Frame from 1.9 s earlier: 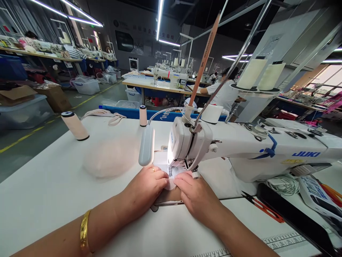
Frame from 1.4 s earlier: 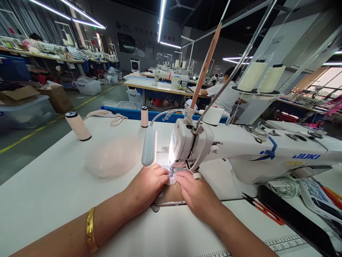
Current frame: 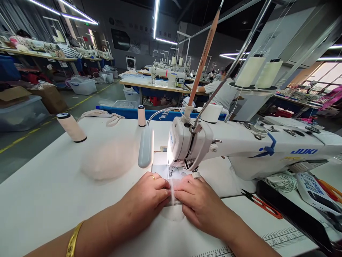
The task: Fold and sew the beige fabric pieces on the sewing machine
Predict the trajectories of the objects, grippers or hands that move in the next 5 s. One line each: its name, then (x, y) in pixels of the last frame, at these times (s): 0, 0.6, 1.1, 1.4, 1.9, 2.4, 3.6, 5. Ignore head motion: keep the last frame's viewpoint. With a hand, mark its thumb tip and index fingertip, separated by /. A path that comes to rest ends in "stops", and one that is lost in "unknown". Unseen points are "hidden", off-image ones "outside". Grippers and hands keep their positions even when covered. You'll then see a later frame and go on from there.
sheer beige fabric piece: (173, 196) (174, 191) (171, 186) (170, 188) (173, 187) (173, 182) (164, 181) (160, 198)
left hand: (168, 193)/(169, 203) (167, 184)/(170, 192) (162, 204)/(161, 205) (165, 207)/(163, 207) (164, 194)/(171, 204) (162, 189)/(169, 197) (159, 176)/(154, 189) (163, 189)/(157, 195)
right hand: (185, 200)/(173, 201) (184, 191)/(174, 192) unknown

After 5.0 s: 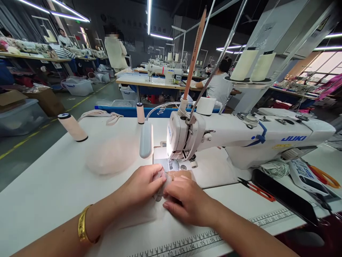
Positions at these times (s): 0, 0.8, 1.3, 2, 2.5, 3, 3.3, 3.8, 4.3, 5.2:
sheer beige fabric piece: (161, 187) (162, 183) (165, 182) (168, 184) (167, 185) (166, 185) (166, 186) (167, 185) (167, 186) (172, 188)
left hand: (164, 180)/(158, 185) (169, 181)/(164, 181) (173, 176)/(160, 185) (177, 179)/(175, 180) (175, 181)/(166, 184) (174, 180)/(161, 187) (178, 182)/(178, 180) (175, 181)/(166, 185) (175, 182)/(171, 184) (164, 180)/(169, 188)
right hand: (167, 201)/(172, 202) (177, 182)/(180, 188) (171, 182)/(171, 178) (175, 178)/(177, 183) (175, 178)/(177, 184) (174, 180)/(176, 184) (175, 179)/(176, 185) (175, 178)/(177, 185) (174, 179)/(176, 184) (179, 175)/(176, 182)

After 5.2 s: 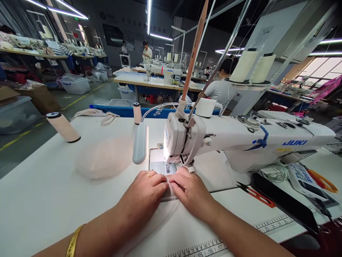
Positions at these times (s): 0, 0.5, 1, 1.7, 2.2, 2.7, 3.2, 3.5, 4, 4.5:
sheer beige fabric piece: (168, 194) (166, 187) (166, 185) (166, 181) (166, 174) (169, 182) (168, 180) (167, 179) (166, 175) (164, 174)
left hand: (160, 185)/(165, 194) (160, 180)/(168, 182) (160, 177)/(166, 181) (167, 183)/(167, 183) (159, 174)/(166, 182) (159, 188)/(166, 198) (157, 185)/(169, 188) (156, 186)/(168, 190) (161, 176)/(166, 180) (161, 176)/(158, 180)
right hand: (176, 180)/(172, 188) (180, 180)/(170, 179) (177, 178)/(170, 178) (174, 181)/(175, 189) (174, 175)/(176, 185) (180, 186)/(173, 190) (178, 184)/(172, 186) (178, 184)/(172, 187) (176, 181)/(171, 179) (174, 183)/(166, 180)

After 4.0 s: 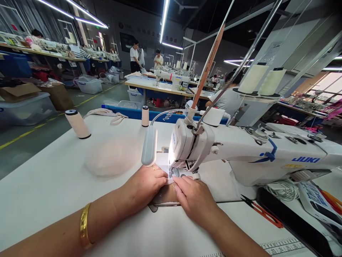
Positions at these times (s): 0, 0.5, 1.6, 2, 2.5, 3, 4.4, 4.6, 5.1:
sheer beige fabric piece: (169, 178) (165, 179) (181, 182) (179, 180) (178, 180) (175, 179) (161, 171) (123, 194) hidden
left hand: (165, 180)/(170, 185) (165, 179)/(161, 183) (166, 189)/(168, 197) (164, 188)/(175, 194) (163, 191)/(174, 194) (164, 187)/(173, 192) (165, 148)/(162, 151) (153, 162)/(148, 157) outside
right hand: (179, 186)/(173, 184) (177, 188)/(169, 184) (199, 182)/(193, 187) (186, 196)/(181, 201) (186, 195)/(178, 199) (187, 193)/(180, 197) (186, 184)/(173, 178) (178, 198)/(163, 199) outside/(78, 215)

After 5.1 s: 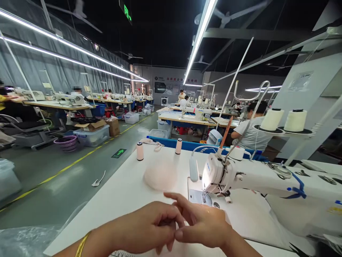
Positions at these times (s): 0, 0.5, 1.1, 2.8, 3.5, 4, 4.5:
sheer beige fabric piece: (174, 228) (154, 175) (160, 171) (177, 165) stops
sheer beige fabric piece: hidden hidden hidden (232, 219) (216, 217) (217, 223) (215, 227)
left hand: (177, 238)/(182, 242) (153, 163)/(155, 167) (156, 161)/(156, 154) (222, 208)/(218, 217) (212, 218)/(196, 221) (217, 223)/(211, 215) (215, 210)/(204, 211)
right hand: (171, 239)/(163, 200) (170, 167)/(174, 173) (168, 158)/(170, 159) (253, 234)/(251, 237) (232, 218)/(230, 231) (226, 235)/(224, 219) (214, 213)/(215, 215)

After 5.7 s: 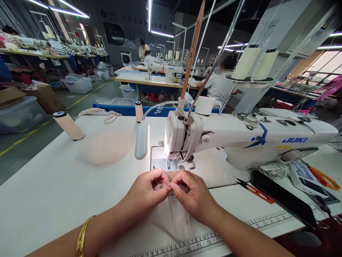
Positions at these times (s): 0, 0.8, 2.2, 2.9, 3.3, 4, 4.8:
sheer beige fabric piece: (174, 207) (173, 207) (173, 191) (171, 179) (170, 172) (170, 185) (172, 179)
left hand: (172, 188)/(164, 190) (166, 182)/(161, 188) (164, 180)/(170, 178) (159, 182)/(164, 183) (167, 175)/(165, 182) (169, 188)/(169, 195) (161, 182)/(169, 190)
right hand: (173, 184)/(176, 190) (173, 179)/(175, 185) (179, 172)/(172, 172) (178, 180)/(173, 186) (178, 170)/(176, 177) (177, 189)/(179, 197) (183, 184)/(173, 187)

